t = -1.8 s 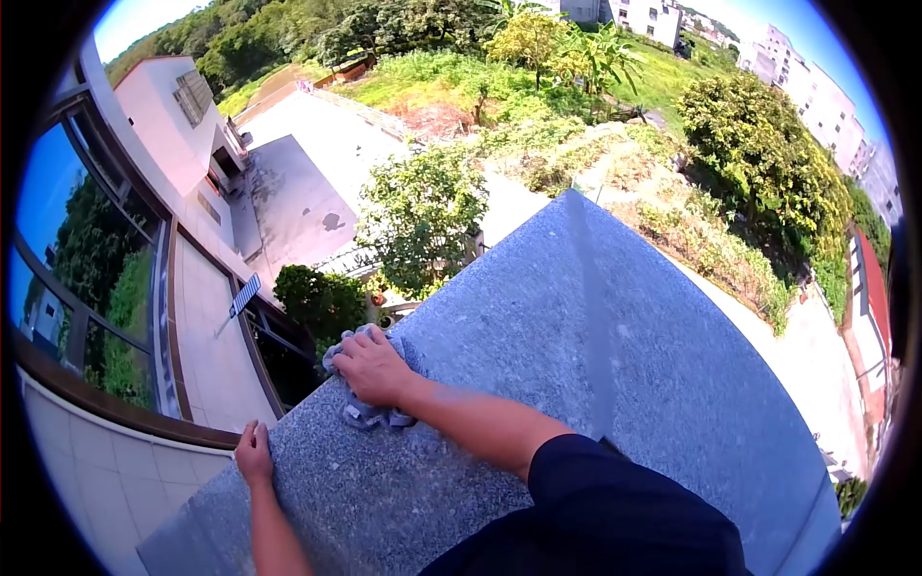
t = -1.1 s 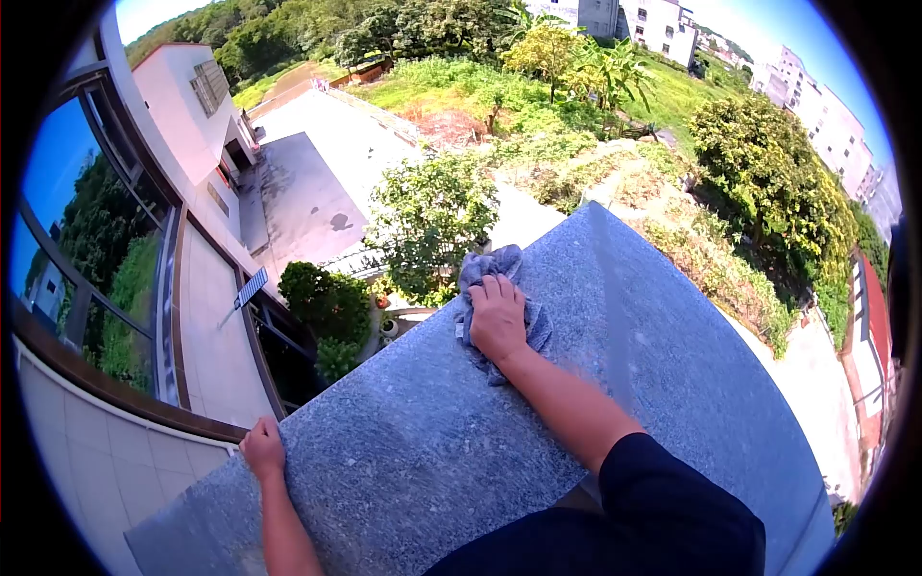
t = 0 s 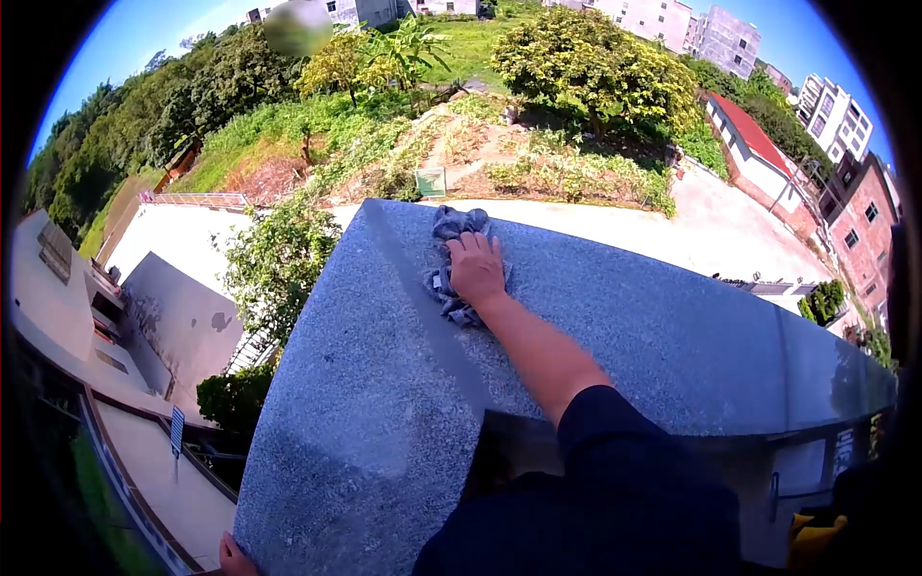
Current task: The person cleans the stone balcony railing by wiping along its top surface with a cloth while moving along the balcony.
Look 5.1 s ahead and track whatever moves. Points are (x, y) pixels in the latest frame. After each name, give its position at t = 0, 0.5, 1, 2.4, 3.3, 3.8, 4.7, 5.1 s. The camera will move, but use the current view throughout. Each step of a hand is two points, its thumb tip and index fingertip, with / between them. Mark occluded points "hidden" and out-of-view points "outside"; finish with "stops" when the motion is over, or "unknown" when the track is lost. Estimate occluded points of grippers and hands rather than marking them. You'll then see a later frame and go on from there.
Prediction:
gray cleaning cloth: (464, 265) (464, 279) (382, 424) hidden (373, 359) (353, 342) (277, 467) (361, 321)
left hand: (228, 534)/(228, 536) (226, 535)/(230, 542) (244, 519)/(229, 511) (267, 571)/(246, 563) (400, 372)/(381, 341) (348, 358)/(344, 329) (259, 461)/(240, 448) (364, 312)/(354, 289)
right hand: (459, 256)/(455, 245) (442, 278)/(447, 262) (354, 455)/(345, 426) (677, 318)/(694, 305) (691, 284)/(712, 283) stops

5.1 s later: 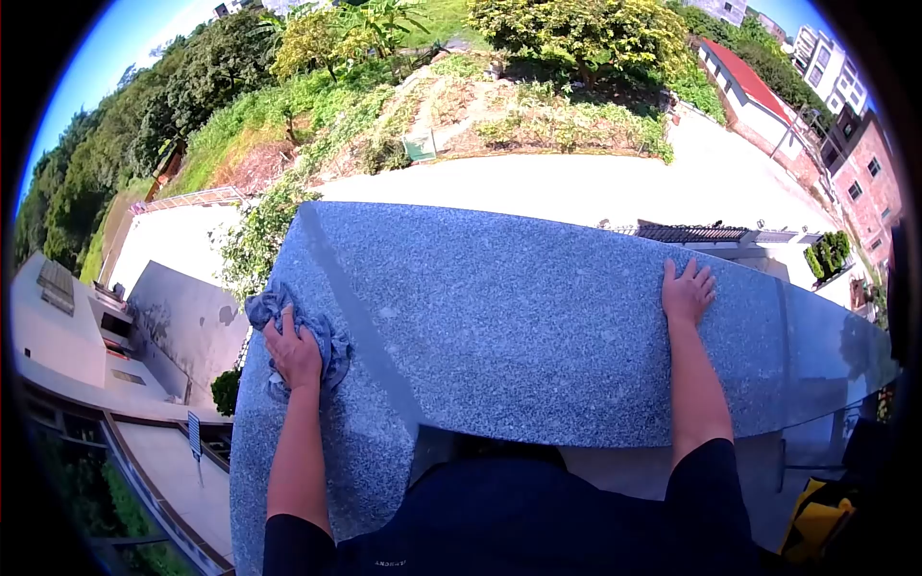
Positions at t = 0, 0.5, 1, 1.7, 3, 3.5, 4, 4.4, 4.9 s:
gray cleaning cloth: (298, 338) (315, 296) (237, 446) (243, 511) (303, 321) (241, 526) (247, 546) (250, 421) (286, 288)
left hand: (299, 330)/(287, 308) (328, 292)/(323, 271) (234, 461)/(225, 445) (229, 515)/(217, 509) (301, 317)/(300, 294) (230, 530)/(214, 521) (237, 551)/(223, 543) (240, 417)/(224, 400) (282, 272)/(273, 255)

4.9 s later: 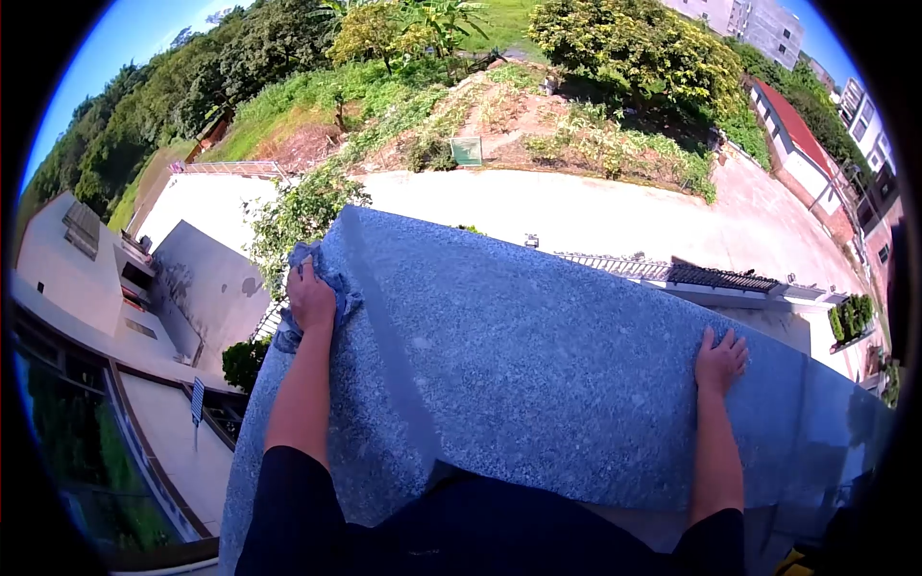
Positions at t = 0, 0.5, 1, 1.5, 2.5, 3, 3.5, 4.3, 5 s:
gray cleaning cloth: (317, 295) (321, 301) (237, 441) (232, 558) (290, 350) (318, 294) (311, 369) (234, 529) (270, 398)
left hand: (315, 278)/(308, 259) (323, 295)/(319, 273) (228, 436)/(217, 423) (222, 562)/(209, 557) (297, 339)/(284, 319) (331, 275)/(323, 255) (319, 374)/(320, 351) (221, 529)/(209, 522) (270, 382)/(258, 364)

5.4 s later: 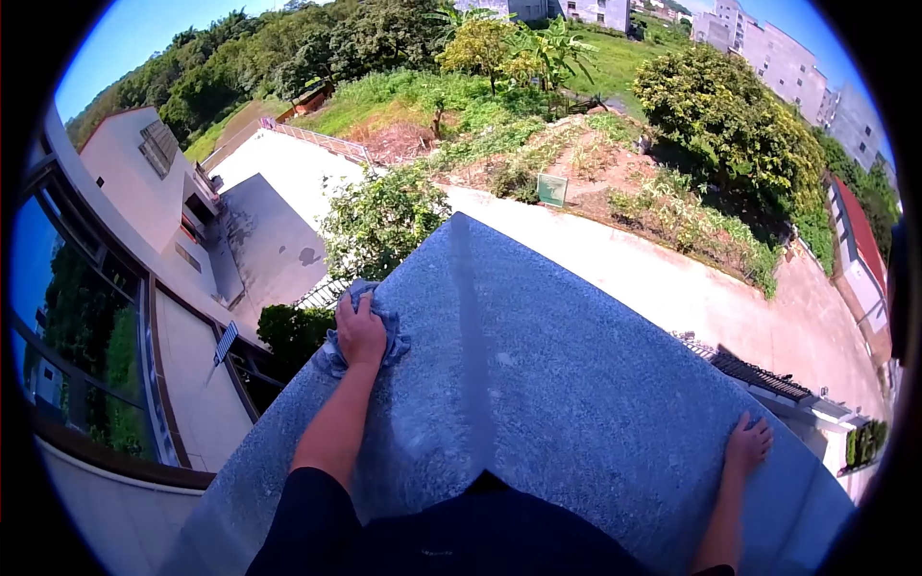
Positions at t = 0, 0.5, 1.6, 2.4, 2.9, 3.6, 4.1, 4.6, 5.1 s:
gray cleaning cloth: (362, 330) (366, 327) (288, 552) (409, 482) (559, 331) (566, 292) (593, 422) (495, 426) (459, 391)
left hand: (370, 314)/(368, 295) (374, 305)/(374, 288) (287, 561)/(267, 543) (420, 483)/(406, 455) (578, 335)/(582, 304) (583, 277)/(587, 258) (600, 436)/(618, 412) (479, 431)/(483, 408) (453, 395)/(452, 369)
right hand: (747, 417)/(766, 421) (746, 416)/(765, 420) (744, 423)/(762, 421) (717, 433)/(732, 411) stops

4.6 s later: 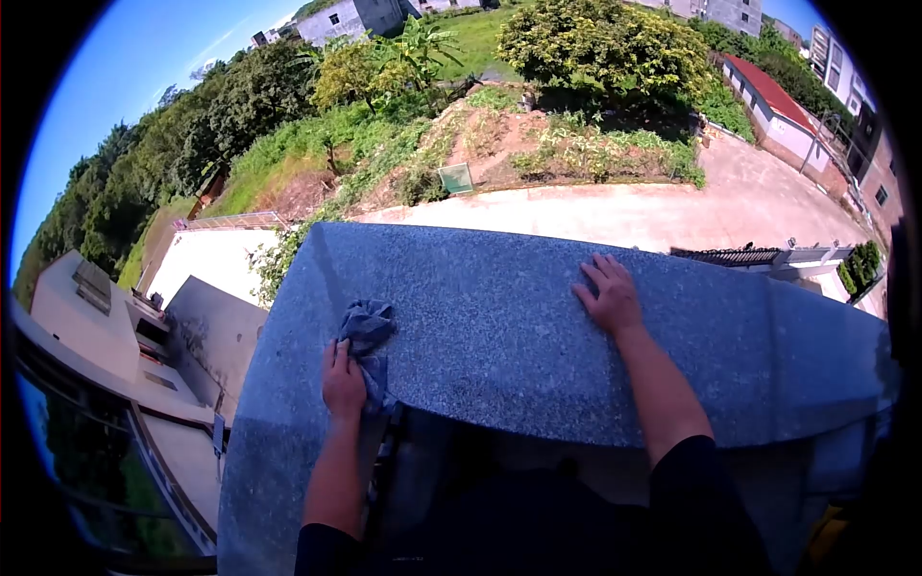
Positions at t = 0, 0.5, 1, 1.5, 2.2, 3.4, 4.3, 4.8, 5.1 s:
gray cleaning cloth: (362, 353) (334, 341) (503, 365) (344, 341) (483, 359) (465, 345) (514, 375) (745, 391) (717, 399)
left hand: (350, 360)/(346, 342) (330, 345)/(323, 326) (507, 375)/(520, 357) (339, 346)/(335, 327) (499, 383)/(491, 349) (361, 357)/(339, 338) stops
right hand: (579, 287)/(587, 265) (579, 287)/(588, 263) (580, 287)/(589, 264) (579, 287)/(589, 264) (549, 306)/(568, 286) (434, 383)/(444, 341) (525, 394)/(514, 369) (753, 409)/(762, 382) (724, 399)/(731, 381)

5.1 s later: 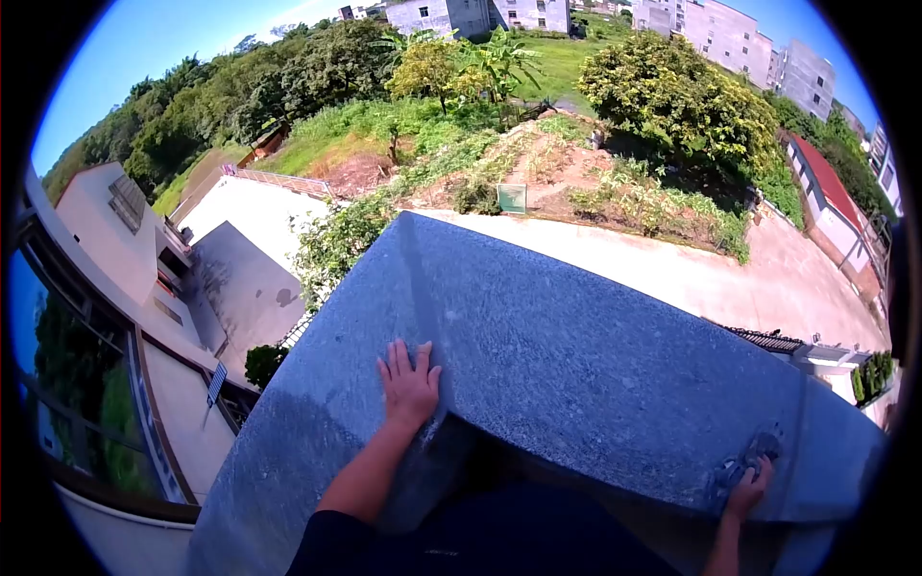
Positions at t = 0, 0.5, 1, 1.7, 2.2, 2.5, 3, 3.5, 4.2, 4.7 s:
gray cleaning cloth: (745, 472) (496, 369) (539, 401) (641, 439) (541, 408) (735, 483) (516, 376) (557, 320) (605, 328) (571, 356)
left hand: (436, 369)/(423, 344) (444, 369)/(440, 340) (444, 373)/(434, 342) (454, 382)/(451, 349) (467, 372)/(470, 341) (460, 368)/(464, 337) (392, 292)/(370, 275) unknown
right hand: (751, 474)/(760, 459) (485, 387)/(483, 357) (543, 413)/(542, 390) (631, 439)/(655, 422) (548, 424)/(549, 399) (742, 482)/(755, 474) (495, 391)/(498, 359) (566, 312)/(567, 295) (594, 350)/(603, 325) (563, 335)/(569, 334)

